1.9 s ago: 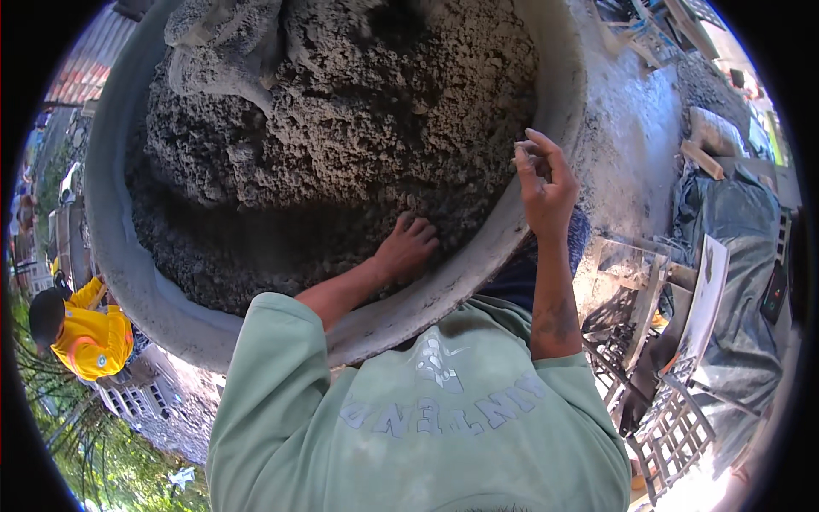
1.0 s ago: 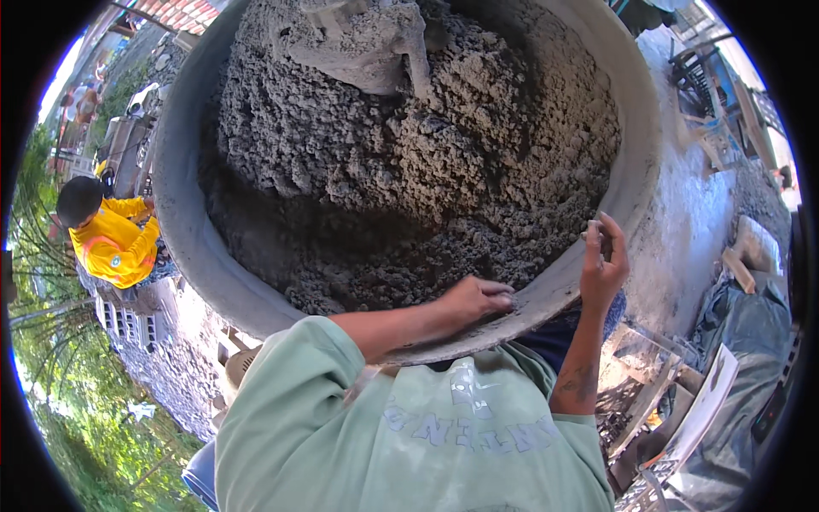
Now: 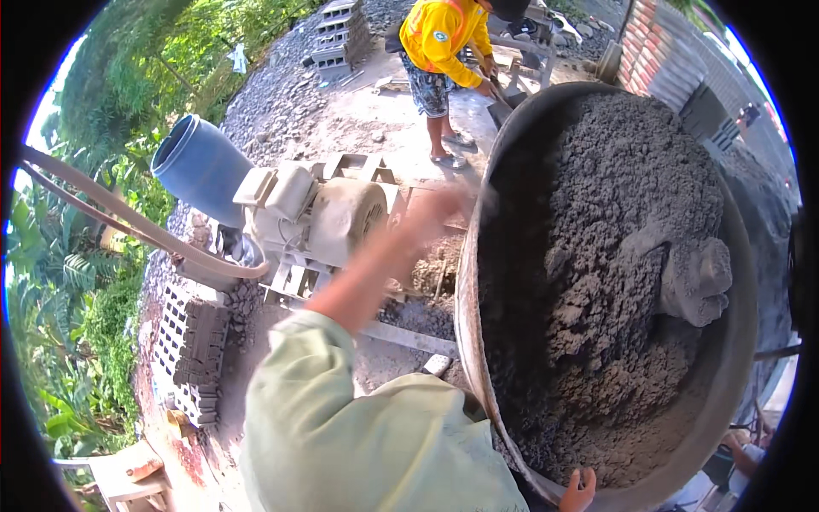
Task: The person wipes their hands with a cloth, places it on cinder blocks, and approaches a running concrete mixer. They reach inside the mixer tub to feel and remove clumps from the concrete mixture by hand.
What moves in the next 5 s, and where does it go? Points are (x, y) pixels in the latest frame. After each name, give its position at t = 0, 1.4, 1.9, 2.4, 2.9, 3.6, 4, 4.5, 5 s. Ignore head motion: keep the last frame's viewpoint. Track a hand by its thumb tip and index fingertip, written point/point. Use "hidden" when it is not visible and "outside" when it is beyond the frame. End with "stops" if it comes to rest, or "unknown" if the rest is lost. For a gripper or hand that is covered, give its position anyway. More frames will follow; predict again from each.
left hand: (459, 189)/(457, 180) (483, 190)/(474, 155) (480, 185)/(476, 158) (487, 186)/(483, 159) (492, 205)/(502, 196) (595, 273)/(600, 251) (537, 268)/(547, 267) (529, 271)/(560, 259) (546, 255)/(561, 246)
right hand: (579, 466)/(592, 463) (578, 376)/(599, 377) (605, 404)/(618, 407) (580, 396)/(603, 397) (568, 413)/(579, 412) (568, 414)/(569, 417) (566, 414)/(566, 418) (569, 411)/(588, 416) (594, 365)/(606, 360)

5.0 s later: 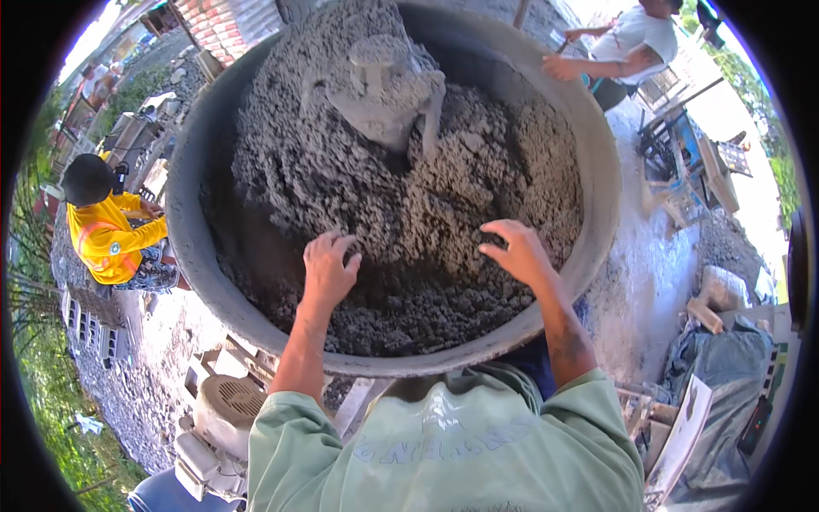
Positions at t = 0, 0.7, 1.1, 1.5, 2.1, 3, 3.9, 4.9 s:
left hand: (356, 258)/(352, 238) (375, 254)/(376, 246) (368, 248)/(362, 244) (335, 234)/(332, 224) (175, 234)/(162, 218) (236, 219)/(219, 203) (284, 229)/(277, 219) (319, 293)/(317, 279)
right hand: (485, 248)/(486, 230) (473, 232)/(476, 229) (482, 215)/(482, 223) (498, 198)/(502, 229) (478, 201)/(481, 224) (487, 216)/(486, 178) (410, 230)/(412, 213) (408, 281)/(412, 272)

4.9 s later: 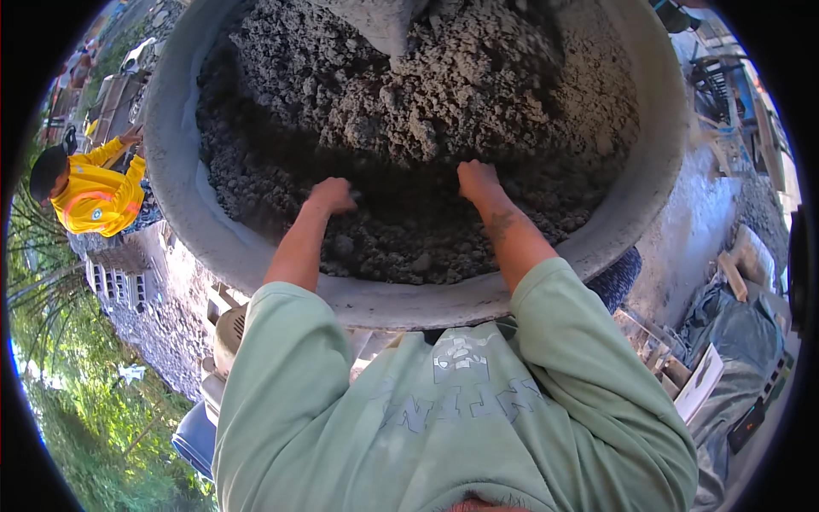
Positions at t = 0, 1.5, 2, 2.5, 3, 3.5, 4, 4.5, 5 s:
gray concrete clump: (353, 196) (414, 244) (392, 211) hidden hidden hidden hidden hidden hidden
gray concrete clump: hidden (457, 250) (398, 190) hidden hidden hidden hidden hidden hidden
left hand: (353, 207)/(350, 189) (410, 257)/(413, 240) (383, 188)/(401, 182) (160, 287)/(157, 286) (218, 190)/(189, 166) (392, 229)/(363, 136) (469, 56)/outside (286, 148)/(295, 125) (360, 253)/(378, 239)
right hand: (461, 189)/(465, 178) (462, 255)/(455, 242) (401, 200)/(397, 175) (482, 160)/(478, 125) (480, 117)/(488, 80) (439, 145)/(454, 86) outside (425, 119)/(417, 103) (500, 191)/(488, 143)

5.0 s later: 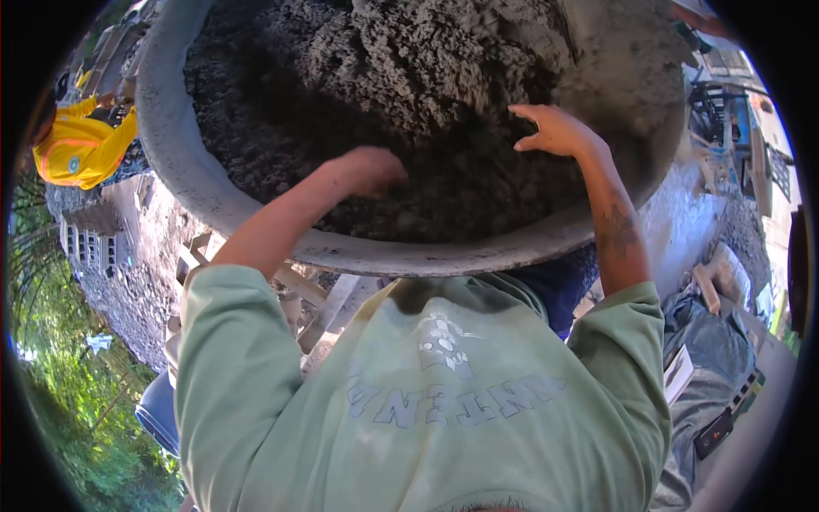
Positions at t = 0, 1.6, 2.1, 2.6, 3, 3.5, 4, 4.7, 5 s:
dark concrete clump: hidden (455, 240) (425, 174) hidden hidden hidden hidden hidden hidden
left hand: (378, 191)/(396, 181) (442, 207)/(448, 189) (420, 151)/(437, 154) (120, 431)/(107, 403) (301, 65)/(242, 33) (252, 10)/outside (209, 61)/(198, 53) (190, 204)/(181, 196) (187, 210)/(183, 202)
right hand: (521, 148)/(513, 107) (480, 196)/(474, 185) (440, 173)/(431, 148) (517, 73)/(523, 36) (540, 46)/(562, 22) (593, 58)/(596, 47) (549, 55)/(547, 40) outside outside

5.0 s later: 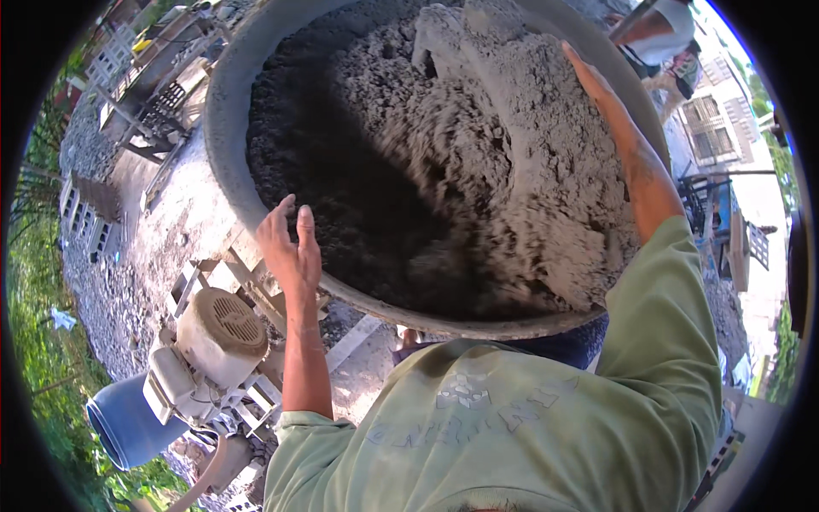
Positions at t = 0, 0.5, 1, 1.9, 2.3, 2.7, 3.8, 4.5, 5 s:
round gray concrete clump: hidden hidden hidden hidden (498, 251) (454, 243) hidden hidden hidden
left hand: (305, 209)/(290, 201) (312, 210)/(296, 194) (330, 231)/(319, 187) (330, 225)/(315, 199) (327, 221)/(313, 196) (419, 251)/(421, 206) (135, 260)/(145, 218) (181, 175)/(168, 162) (192, 201)/(177, 191)
right hand: (560, 50)/(561, 42) (562, 201)/(549, 164) (556, 235)/(555, 214) (526, 307)/(521, 306) (508, 264)/(499, 237) (463, 247)/(452, 240) (530, 296)/(534, 262) (580, 227)/(578, 246) (536, 261)/(563, 247)

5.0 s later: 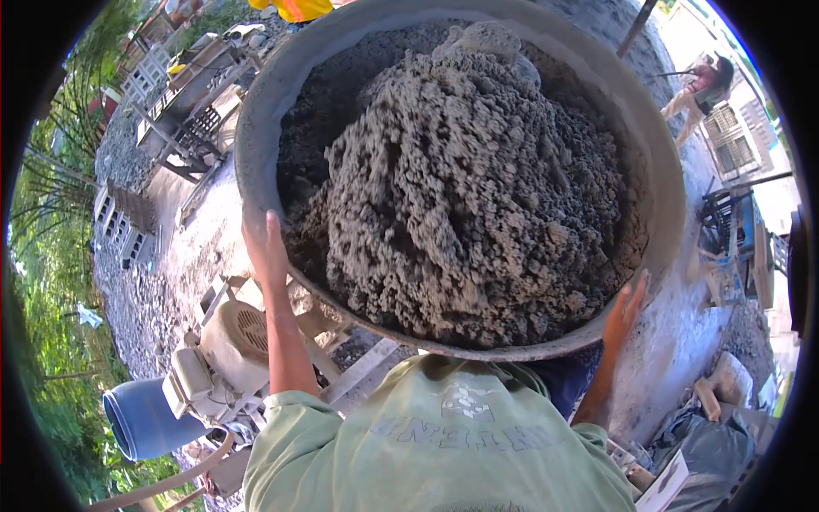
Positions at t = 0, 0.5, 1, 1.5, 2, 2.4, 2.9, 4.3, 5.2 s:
left hand: (271, 212)/(250, 200) (251, 236)/(240, 227) (248, 238)/(242, 229) (249, 239)/(242, 229) (244, 237)/(242, 227) (245, 236)/(252, 228) (250, 232)/(257, 224) (255, 226)/(239, 215) (237, 214)/(222, 205)
right hand: (625, 285)/(645, 271) (598, 297)/(614, 283) (590, 296)/(603, 289) (560, 302)/(575, 297) (558, 305)/(571, 300) (556, 302)/(568, 303) (553, 303)/(567, 300) (548, 304)/(561, 295) (533, 295)/(548, 296)

